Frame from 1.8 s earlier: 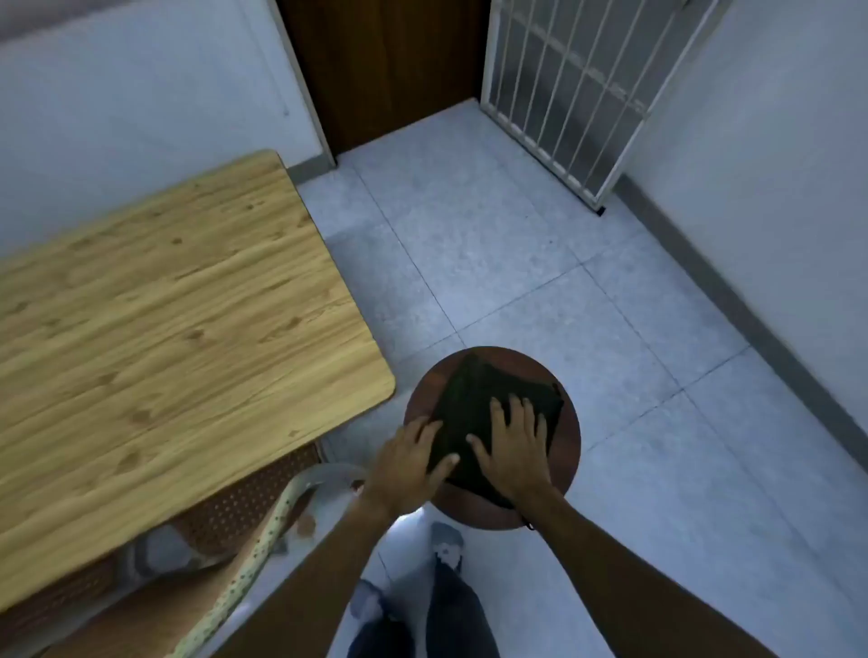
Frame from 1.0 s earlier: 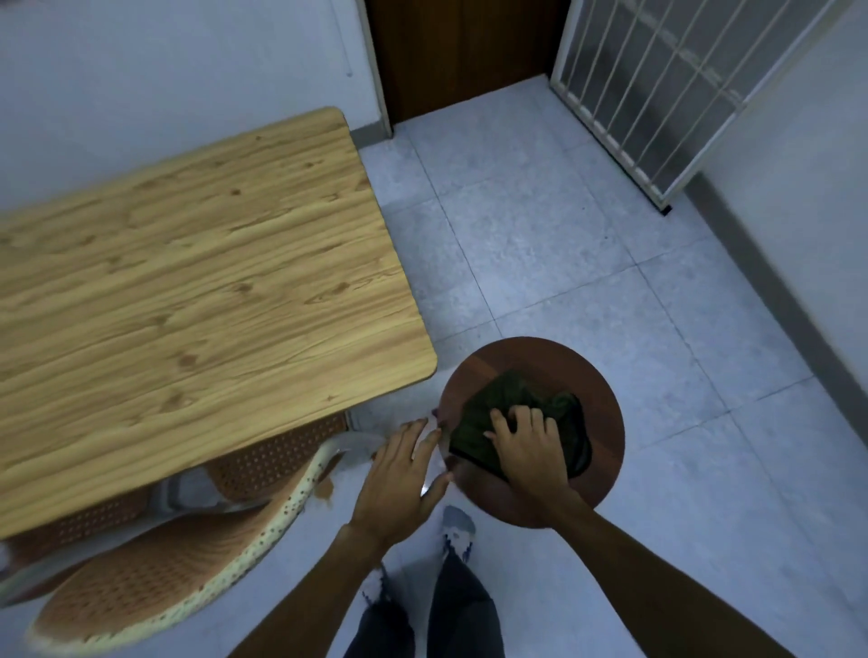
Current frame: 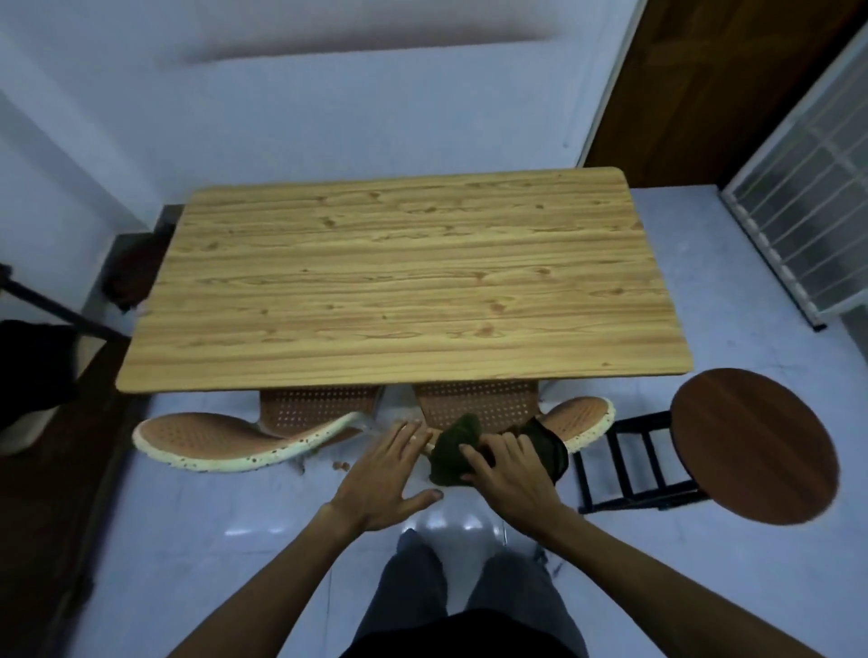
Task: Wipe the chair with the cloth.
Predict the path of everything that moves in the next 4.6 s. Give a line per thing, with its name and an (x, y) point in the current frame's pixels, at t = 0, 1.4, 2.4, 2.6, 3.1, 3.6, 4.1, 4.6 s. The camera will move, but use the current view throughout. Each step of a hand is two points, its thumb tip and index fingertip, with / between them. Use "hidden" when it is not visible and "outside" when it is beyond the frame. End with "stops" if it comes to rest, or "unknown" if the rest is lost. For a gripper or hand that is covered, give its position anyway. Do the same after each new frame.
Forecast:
dark green cloth: (495, 450) (423, 432) (436, 437) (433, 435) (539, 443) (578, 433) (593, 413) (547, 438)
left hand: (443, 487)/(431, 428) (374, 384)/(373, 364) (383, 386)/(372, 375) (393, 389)/(377, 373) (451, 444)/(448, 409) (491, 468)/(472, 444) (491, 462)/(471, 437) (494, 460)/(471, 435)
right hand: (464, 470)/(468, 445) (397, 460)/(395, 417) (399, 440)/(412, 420) (395, 437)/(403, 413) (547, 473)/(520, 435) (552, 424)/(582, 406) (590, 388)/(586, 396) (528, 446)/(525, 433)

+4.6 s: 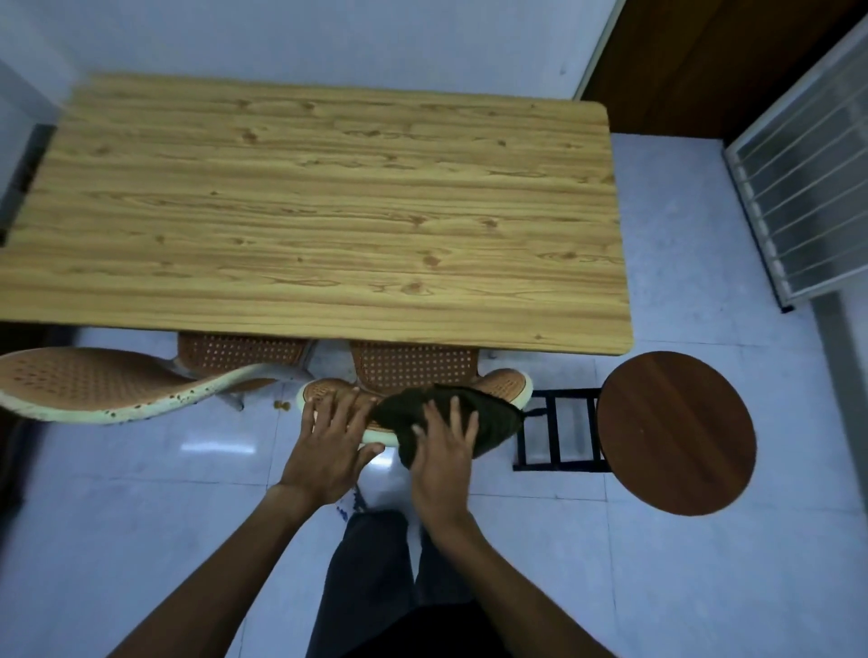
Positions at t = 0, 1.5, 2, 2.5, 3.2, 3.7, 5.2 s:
dark green cloth: (445, 418) (466, 391) (387, 398) (452, 403) (268, 429) (17, 418) (42, 375)
left hand: (381, 438)/(367, 405) (383, 438)/(347, 380) (383, 438)/(342, 375) (385, 438)/(350, 380) (157, 461)/(144, 399) outside outside/(11, 313)
right hand: (420, 427)/(425, 409) (429, 395)/(434, 389) (365, 390)/(367, 390) (432, 394)/(430, 389) (275, 416)/(278, 398) outside/(61, 391) (6, 352)/(46, 338)

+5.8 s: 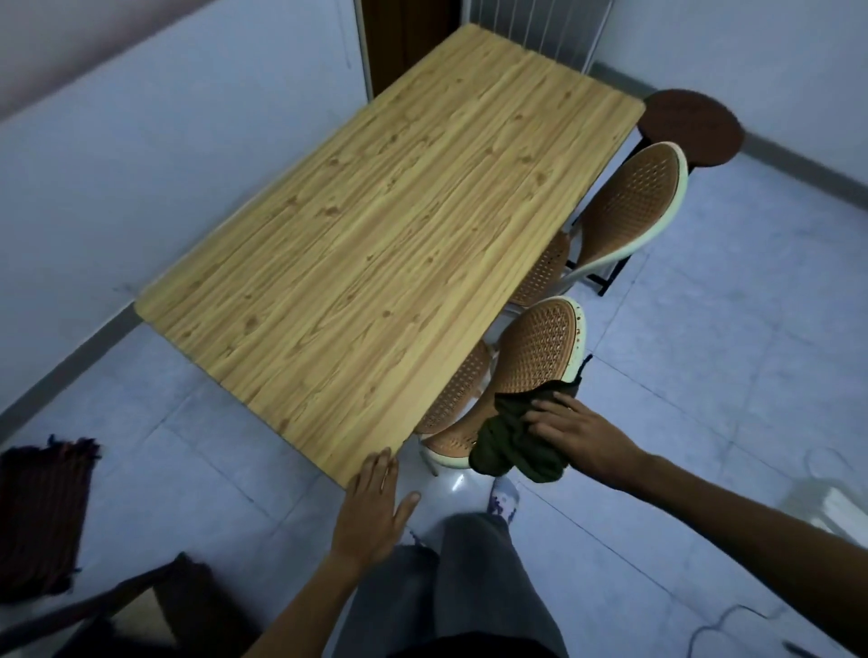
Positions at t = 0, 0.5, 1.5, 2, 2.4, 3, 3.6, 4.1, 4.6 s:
dark green cloth: (523, 434) (483, 444) (527, 420) (461, 448) (526, 418) (565, 357) (550, 384) (576, 323) (550, 312)
left hand: (415, 488)/(391, 465) (398, 500)/(376, 467) (391, 504)/(371, 455) (385, 498)/(372, 453) (455, 485)/(412, 439) (522, 439)/(464, 428) (528, 437)/(467, 426) (543, 424)/(474, 418) (567, 388)/(510, 384)
right hand: (549, 435)/(535, 427) (452, 471)/(449, 451) (551, 455)/(509, 431) (435, 469)/(429, 450) (552, 433)/(520, 429) (583, 382)/(556, 372) (567, 419)/(535, 399) (583, 312)/(551, 306) (534, 302)/(533, 305)

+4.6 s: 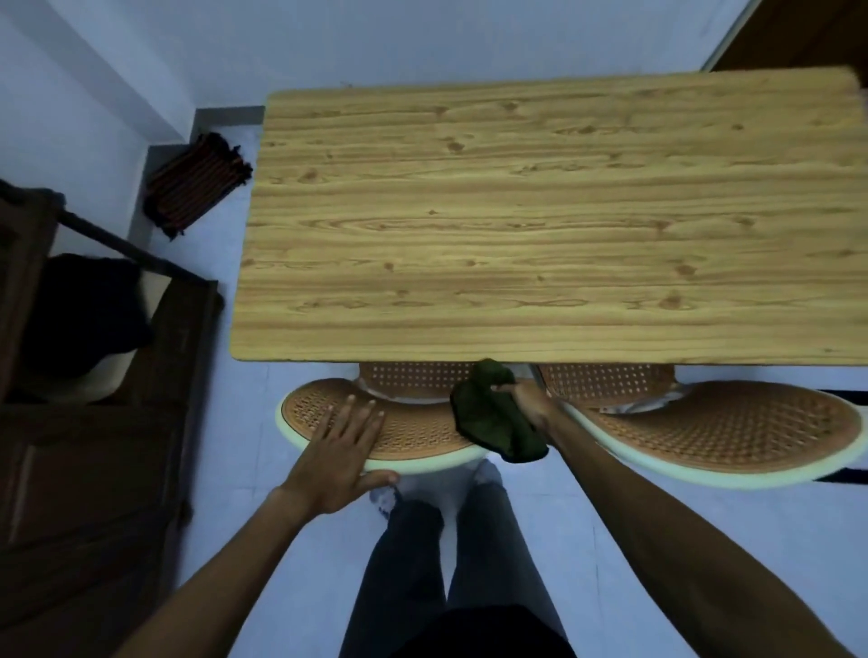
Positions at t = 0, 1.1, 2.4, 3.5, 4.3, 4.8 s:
dark green cloth: (495, 412) (475, 432) (551, 381) (357, 451) (400, 408) (390, 470)
left hand: (396, 473)/(379, 416) (398, 473)/(381, 409) (397, 472)/(378, 407) (298, 452)/(295, 398) (326, 461)/(302, 397) (301, 448)/(317, 403)
right hand: (493, 389)/(490, 391) (469, 398)/(492, 390) (536, 388)/(556, 348) (313, 472)/(345, 422) (367, 407)/(391, 398) (359, 482)/(370, 443)

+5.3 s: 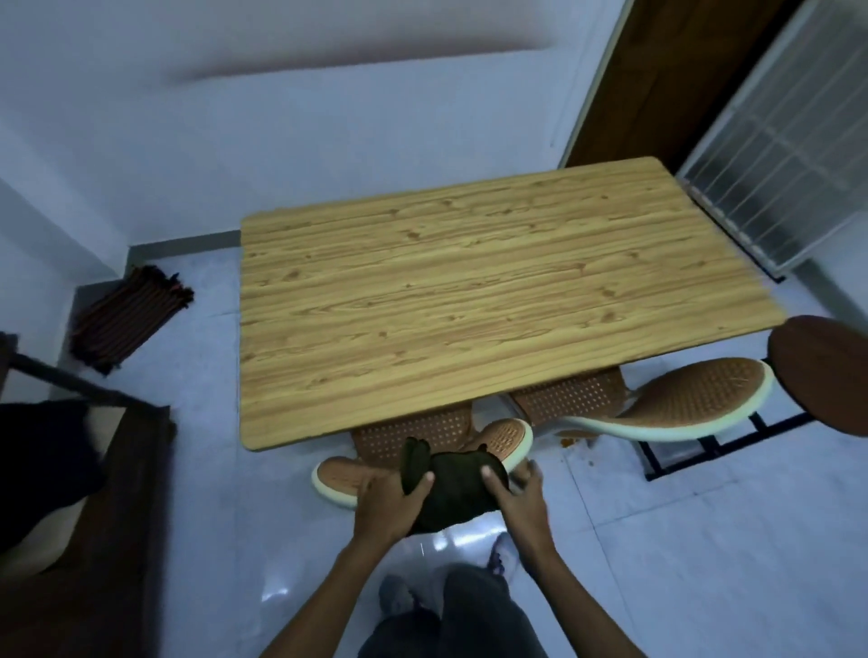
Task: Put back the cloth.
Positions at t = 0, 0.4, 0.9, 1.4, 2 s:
dark green cloth: (452, 486) (560, 482) outside outside (866, 361)
left hand: (430, 472)/(414, 504) (556, 427)/(548, 442) outside outside (841, 357)/(822, 332)
right hand: (479, 470)/(514, 459) (598, 477)/(584, 473) outside outside outside

